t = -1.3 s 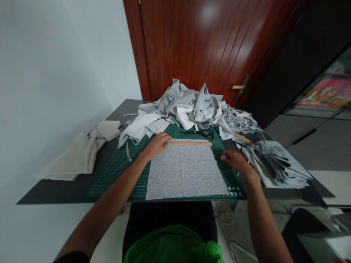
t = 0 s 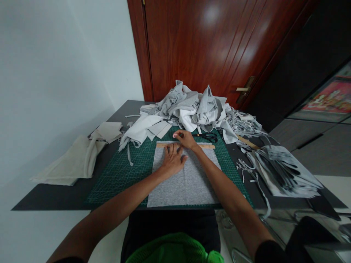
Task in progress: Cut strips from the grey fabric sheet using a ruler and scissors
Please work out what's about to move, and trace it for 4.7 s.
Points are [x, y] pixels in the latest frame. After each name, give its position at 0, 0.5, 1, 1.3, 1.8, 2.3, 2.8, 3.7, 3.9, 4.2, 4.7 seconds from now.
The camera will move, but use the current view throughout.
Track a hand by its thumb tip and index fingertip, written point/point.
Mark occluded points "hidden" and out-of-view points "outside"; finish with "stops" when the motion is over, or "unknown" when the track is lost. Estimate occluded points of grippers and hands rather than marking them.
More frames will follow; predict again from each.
pink tailor's chalk: [175, 136] [166, 138] [158, 141] [157, 141] [159, 141] [165, 141] [170, 141] [177, 142] [179, 142] [182, 142] [185, 142]
right hand: [173, 135]/[173, 136] [165, 138]/[164, 139] [157, 142]/[156, 142] [157, 142]/[157, 142] [159, 142]/[159, 142] [165, 142]/[164, 142] [169, 142]/[169, 142] [178, 142]/[177, 142] [179, 142]/[179, 142] [182, 142]/[181, 142] [185, 142]/[185, 142]

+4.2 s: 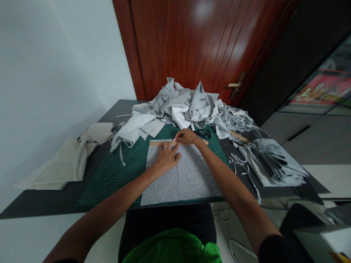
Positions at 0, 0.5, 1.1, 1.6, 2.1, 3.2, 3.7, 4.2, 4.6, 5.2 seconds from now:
black scissors: [200, 133] [200, 133] [200, 133] [200, 133] [200, 133] [200, 133] [195, 132] [198, 134] [201, 136] [224, 137]
pink tailor's chalk: [175, 140] [178, 140] [187, 140] [196, 139] [206, 140] hidden hidden hidden hidden hidden
right hand: [175, 140]/[175, 140] [179, 140]/[178, 140] [186, 140]/[186, 140] [195, 140]/[195, 140] [205, 139]/[205, 140] [206, 131]/[204, 130] [201, 135]/[199, 133] [203, 137]/[203, 136] [211, 138]/[205, 139] [227, 142]/[226, 143]

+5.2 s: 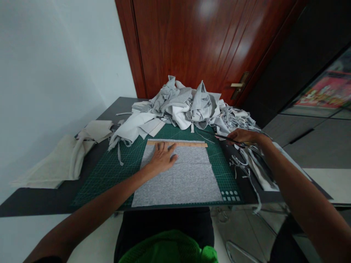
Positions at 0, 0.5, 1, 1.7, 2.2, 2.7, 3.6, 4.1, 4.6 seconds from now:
black scissors: [226, 139] [230, 144] [227, 145] [223, 144] [219, 144] stops
left hand: [176, 155]/[176, 144] [190, 145]/[193, 143] [203, 142]/[203, 143] [203, 142]/[203, 143] [204, 141]/[203, 143] [204, 141]/[204, 143] [196, 146]/[195, 145] [194, 142]/[194, 141] [197, 141]/[196, 143]
right hand: [228, 144]/[227, 145] [241, 152]/[238, 153] [239, 154]/[235, 154] [235, 151]/[232, 151] [233, 154]/[227, 152] [230, 154]/[226, 152] unknown

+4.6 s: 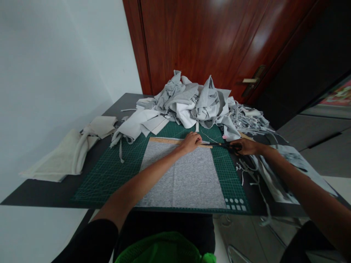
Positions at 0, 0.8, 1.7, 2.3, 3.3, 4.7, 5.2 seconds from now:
left hand: [201, 141]/[201, 143] [208, 142]/[207, 143] [208, 141]/[208, 143] [208, 141]/[208, 143] [206, 138]/[207, 140] [198, 140]/[197, 142] [197, 140]/[197, 142]

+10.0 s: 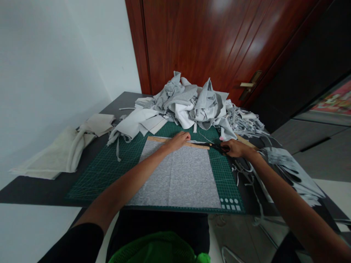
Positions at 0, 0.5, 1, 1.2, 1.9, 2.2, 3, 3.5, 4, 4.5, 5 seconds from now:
left hand: [188, 140]/[189, 141] [189, 140]/[192, 140] [189, 140]/[191, 140] [190, 144]/[192, 140] [191, 146]/[192, 139] [191, 146]/[192, 139] [190, 146]/[192, 139] [187, 138]/[193, 136] [186, 142]/[192, 136] stops

